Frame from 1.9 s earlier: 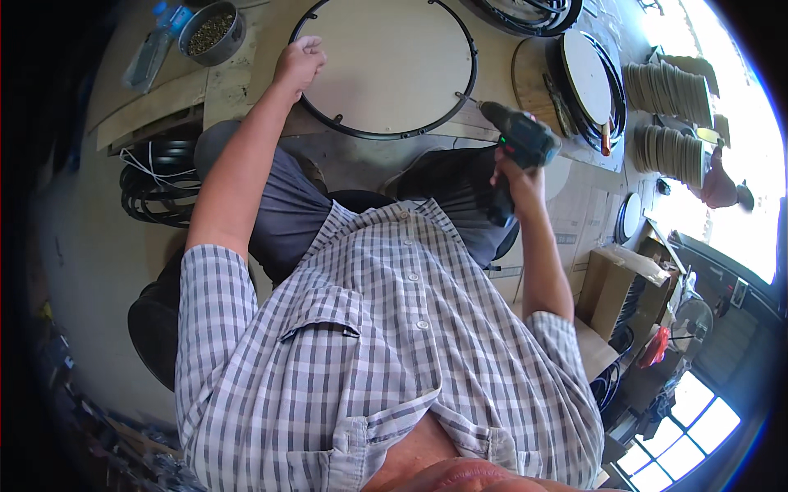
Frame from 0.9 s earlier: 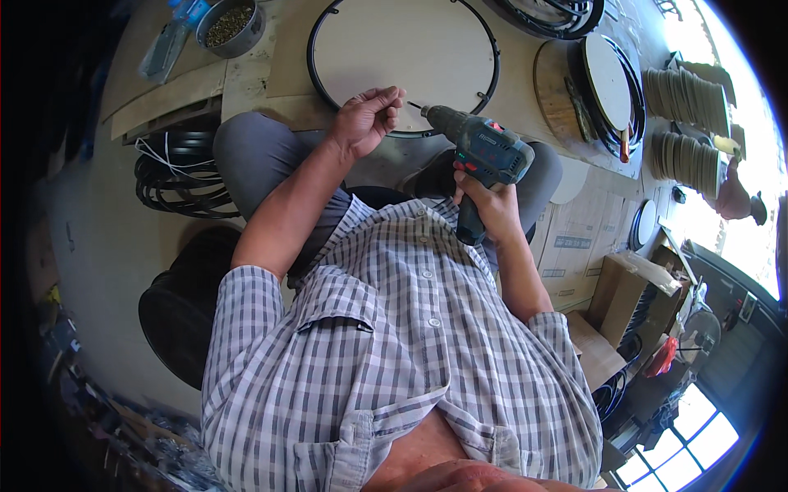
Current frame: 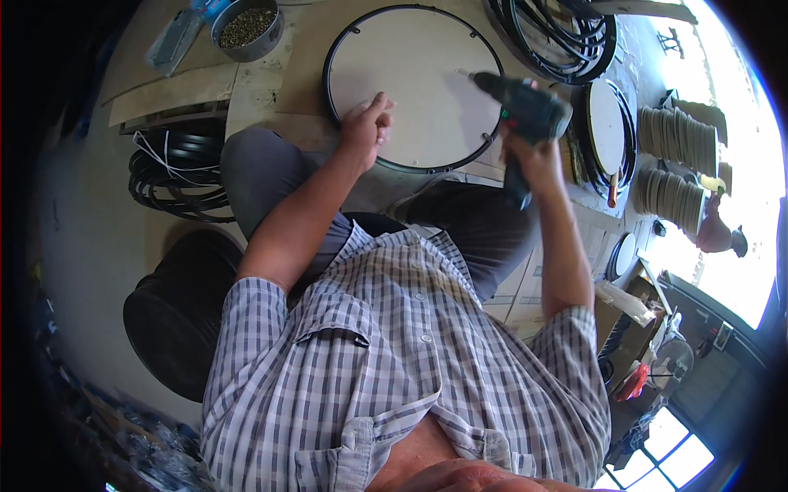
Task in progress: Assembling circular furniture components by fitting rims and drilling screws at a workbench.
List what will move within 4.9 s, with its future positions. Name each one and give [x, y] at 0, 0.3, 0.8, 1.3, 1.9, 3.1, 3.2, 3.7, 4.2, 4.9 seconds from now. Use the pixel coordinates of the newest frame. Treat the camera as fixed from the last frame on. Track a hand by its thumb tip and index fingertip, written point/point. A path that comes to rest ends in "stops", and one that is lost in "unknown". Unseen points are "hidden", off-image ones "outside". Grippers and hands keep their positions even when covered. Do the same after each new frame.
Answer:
teal cordless drill: [531, 113] [544, 51] [552, 44] [540, 27] [479, 173] [462, 176] [464, 173] [457, 126] [434, 5] outside
round black-rimmed tabletop: [415, 86] [423, 90] [430, 91] [428, 90] [415, 83] [415, 83] [415, 83] [415, 83] [432, 91] [429, 95]
left hand: [384, 96]/[396, 107] [387, 101]/[394, 109] [401, 109]/[404, 116] [398, 111]/[399, 115] [368, 111]/[378, 110] [371, 126]/[377, 131] [372, 126]/[378, 133] [354, 114]/[360, 130] [367, 125]/[366, 142] [368, 127]/[367, 146]
right hand: [504, 135]/[506, 122] [524, 68]/[531, 74] [535, 64]/[541, 67] [533, 58]/[538, 62] [454, 196]/[455, 186] [438, 204]/[437, 193] [439, 204]/[438, 193] [442, 161]/[440, 148] [429, 37]/[437, 38] [430, 23]/[437, 22]

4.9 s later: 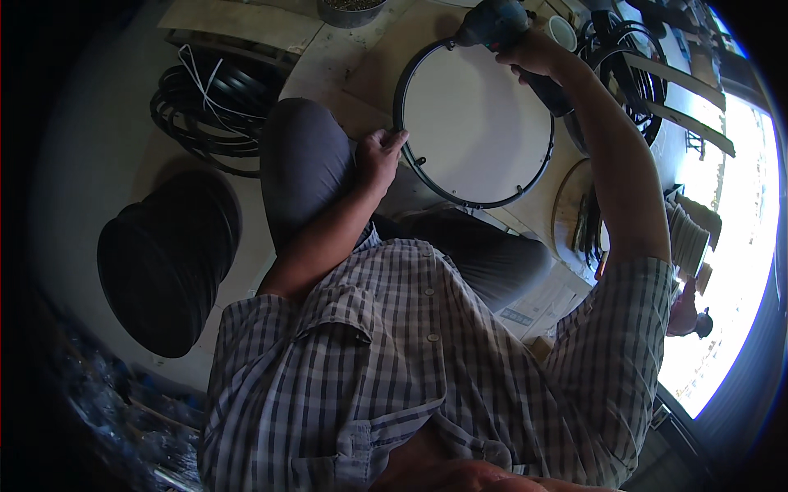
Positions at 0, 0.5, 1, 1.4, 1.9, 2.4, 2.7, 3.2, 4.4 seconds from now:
teal cordless drill: [496, 26] [515, 135] [483, 251] [479, 247] [483, 242] [477, 184] [467, 170] [448, 164] [501, 246]
round black-rimmed tabletop: [474, 123] [459, 122] [459, 122] [459, 122] [459, 122] [459, 122] [458, 118] [459, 121] [464, 113]
left hand: [405, 133]/[397, 150] [376, 126]/[388, 130] [406, 185]/[412, 187] [400, 178]/[405, 184] [406, 177]/[408, 187] [412, 158]/[404, 168] [419, 163]/[411, 174] [422, 166]/[416, 175] [405, 159]/[420, 151]
right hand: [498, 59]/[503, 61] [487, 141]/[490, 138] [450, 263]/[452, 256] [441, 257]/[443, 250] [450, 256]/[449, 250] [461, 202]/[466, 201] [463, 194]/[470, 195] [470, 187]/[485, 179] [448, 250]/[451, 238]

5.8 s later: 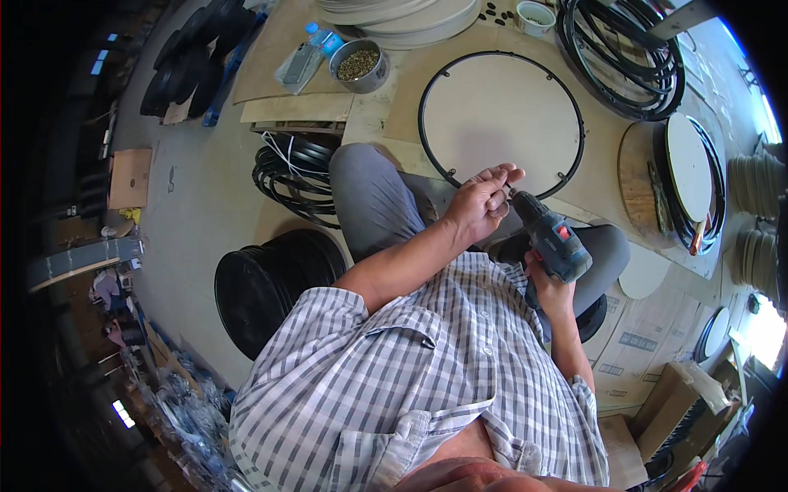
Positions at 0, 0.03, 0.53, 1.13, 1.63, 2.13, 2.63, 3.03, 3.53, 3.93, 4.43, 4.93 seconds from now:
teal cordless drill: [554, 242] [554, 243] [613, 195] [609, 180] [616, 185] stops
round black-rimmed tabletop: [501, 123] [501, 123] [501, 123] [508, 127] [541, 133] [480, 153] [457, 154] [458, 154] [375, 158] [271, 256] [226, 326] [249, 320]
left hand: [500, 172]/[510, 169] [501, 170]/[510, 169] [353, 58]/[353, 64] [441, 156]/[439, 163] [495, 172]/[498, 181] [366, 151]/[412, 136] [409, 204]/[407, 178] [414, 205]/[410, 182] [347, 218]/[340, 197] [293, 286]/[286, 271] [247, 343]/[245, 338] [270, 334]/[269, 330]
right hand: [528, 260]/[533, 247] [530, 259]/[536, 246] [621, 223]/[632, 195] [620, 202]/[635, 183] [587, 177]/[587, 179] [452, 230]/[459, 199] [528, 199]/[528, 197] [529, 199]/[539, 207] [478, 157]/[489, 162] [390, 174]/[384, 176] [432, 173]/[427, 175] [452, 180]/[447, 182]

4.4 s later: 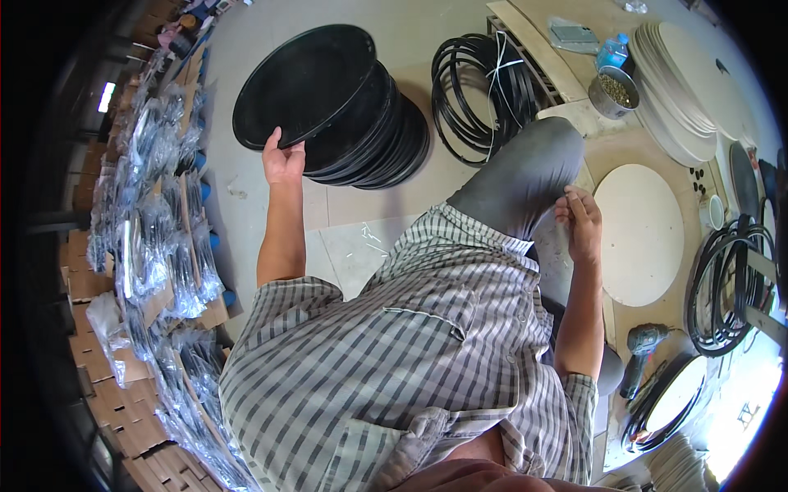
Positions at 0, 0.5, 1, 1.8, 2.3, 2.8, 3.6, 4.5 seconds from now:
round black-rimmed tabletop: [305, 86] [320, 108] [327, 111] [331, 108] [339, 91] stops
round beige wooden board: [702, 79] [702, 79] [702, 79] [702, 79] [702, 79] [702, 79] [718, 77] [702, 92]
left hand: [278, 127]/[281, 122] [300, 143]/[301, 139] [309, 157]/[317, 167] [290, 159]/[308, 171] [276, 172]/[295, 179] [350, 151]/[350, 163] [689, 72]/[689, 87] [649, 69]/[648, 60]
right hand: [573, 193]/[564, 189] [573, 213]/[566, 209] [567, 228]/[562, 224] [569, 241]/[563, 237] [566, 242]/[561, 239] [561, 242]/[555, 240] [567, 287]/[563, 282] [569, 285]/[565, 284]

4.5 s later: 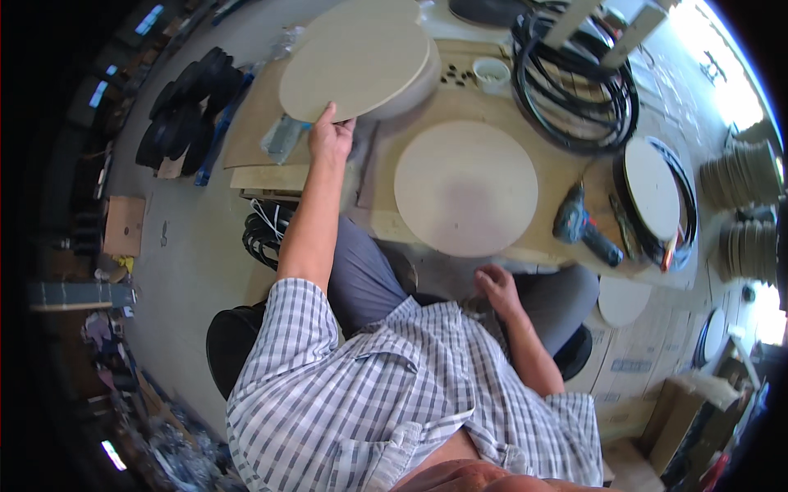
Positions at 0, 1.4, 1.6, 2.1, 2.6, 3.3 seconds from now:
round beige wooden board: [355, 68] [465, 189] stops
black circular rim: hidden hidden hidden [577, 90] [574, 91] [640, 20]
left hand: [330, 104]/[326, 96] [408, 213]/[390, 197] [412, 215]/[396, 198] [406, 219]/[387, 200] [408, 221]/[387, 201] [417, 216]/[393, 197]
right hand: [478, 273]/[476, 274] [506, 221]/[534, 211] [510, 221]/[539, 209] [560, 154]/[558, 163] [581, 143]/[581, 149] [702, 75]/[694, 84]

